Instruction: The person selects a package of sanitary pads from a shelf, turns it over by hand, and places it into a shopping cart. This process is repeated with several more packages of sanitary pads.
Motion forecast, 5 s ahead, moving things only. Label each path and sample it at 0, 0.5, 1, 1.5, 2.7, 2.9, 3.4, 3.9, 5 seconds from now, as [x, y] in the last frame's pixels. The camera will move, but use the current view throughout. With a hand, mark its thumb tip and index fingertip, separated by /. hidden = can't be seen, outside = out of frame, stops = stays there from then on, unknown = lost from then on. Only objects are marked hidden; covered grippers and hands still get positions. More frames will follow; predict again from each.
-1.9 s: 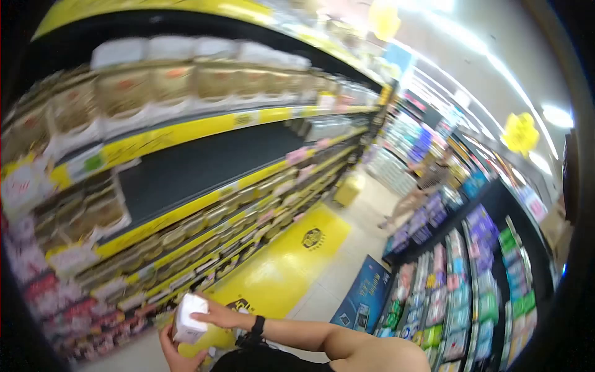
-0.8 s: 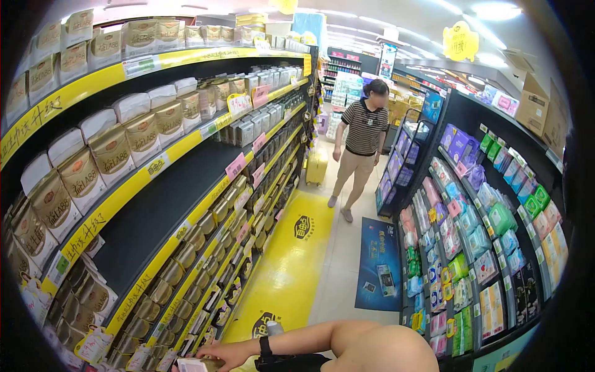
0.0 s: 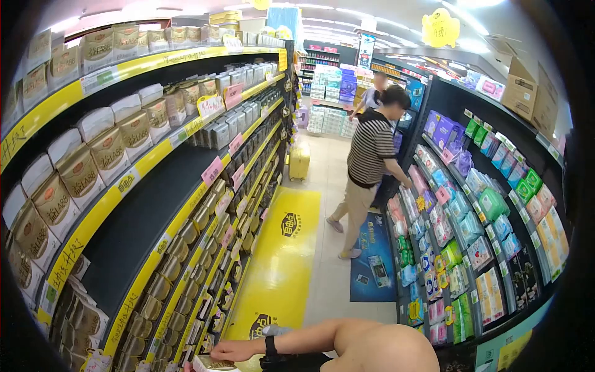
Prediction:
gold and white sanitary pad package: [214, 365] [213, 367] [212, 369] outside hidden hidden hidden hidden hidden
gold and white sanitary pad package: [79, 269] [79, 269] [79, 269] [79, 269] [79, 269] [79, 269] hidden hidden outside

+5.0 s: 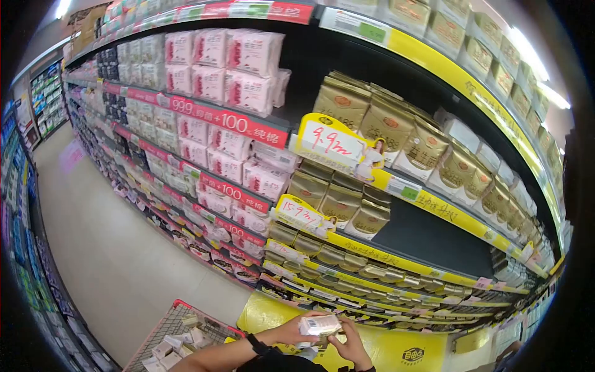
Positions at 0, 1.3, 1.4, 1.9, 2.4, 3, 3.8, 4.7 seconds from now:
gold and white sanitary pad package: [320, 325] [240, 320] [243, 320] [246, 317] [256, 317] [264, 317] [265, 320] [312, 308]
left hand: [319, 339]/[326, 314] [257, 331]/[251, 307] [261, 331]/[254, 307] [262, 327]/[255, 305] [270, 326]/[263, 303] [274, 327]/[268, 303] [274, 330]/[268, 307] [308, 343]/[301, 301]
right hand: [330, 337]/[336, 324] [284, 176]/[298, 142] [281, 177]/[291, 143] [286, 163]/[297, 145] [282, 168]/[292, 146] [297, 165]/[305, 148] [289, 168]/[297, 150] [303, 338]/[316, 303]

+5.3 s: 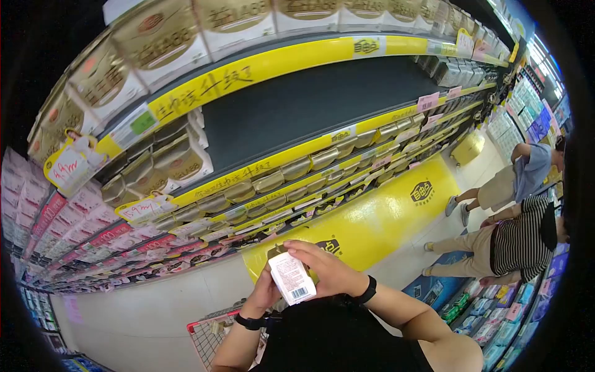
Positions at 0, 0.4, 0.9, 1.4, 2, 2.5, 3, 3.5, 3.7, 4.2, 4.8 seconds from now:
gold and white sanitary pad package: [291, 275] [316, 237] [313, 253] [321, 244] [284, 280] [263, 346] outside hidden hidden hidden hidden
gold and white sanitary pad package: [183, 164] [183, 164] [183, 164] [183, 164] [183, 164] [183, 164] [183, 164] [183, 164] [183, 164] [185, 165] [268, 298]
left hand: [262, 270]/[281, 250] [289, 254]/[286, 236] [312, 258]/[297, 246] [309, 258]/[300, 249] [279, 285]/[266, 274] [248, 349]/[242, 334] outside outside/[245, 369] [222, 362]/[226, 358] [222, 332]/[224, 333] [269, 319]/[242, 290]
right hand: [300, 297]/[291, 249] [334, 251]/[328, 208] [330, 257]/[313, 230] [341, 257]/[317, 217] [308, 293]/[276, 261] [279, 347]/[242, 335] [254, 370]/[242, 366] [215, 336]/[207, 330] [179, 250]/[165, 240] [202, 181]/[186, 151] [280, 301]/[258, 281]

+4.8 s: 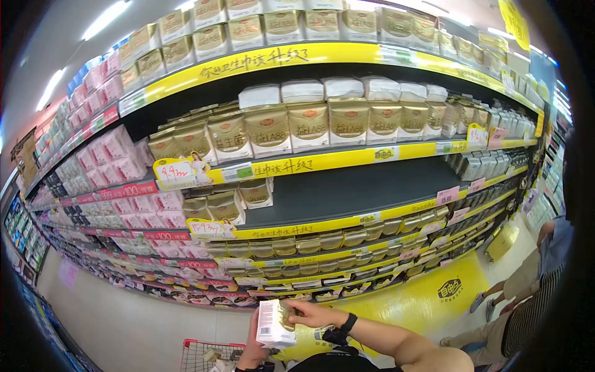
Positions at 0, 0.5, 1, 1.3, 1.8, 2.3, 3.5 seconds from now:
gold and white sanitary pad package: [277, 323] [311, 326] [308, 318] [304, 318] [305, 317] [302, 319] [290, 321]
left hand: [272, 332]/[260, 309] [319, 346]/[301, 308] [322, 337]/[292, 298] [317, 338]/[283, 300] [307, 335]/[288, 306] [306, 337]/[284, 304] [299, 343]/[267, 311]
right hand: [287, 321]/[277, 303] [323, 325]/[318, 306] [316, 336]/[317, 294] [312, 339]/[314, 293] [312, 333]/[311, 289] [304, 336]/[298, 297] [294, 343]/[286, 306]

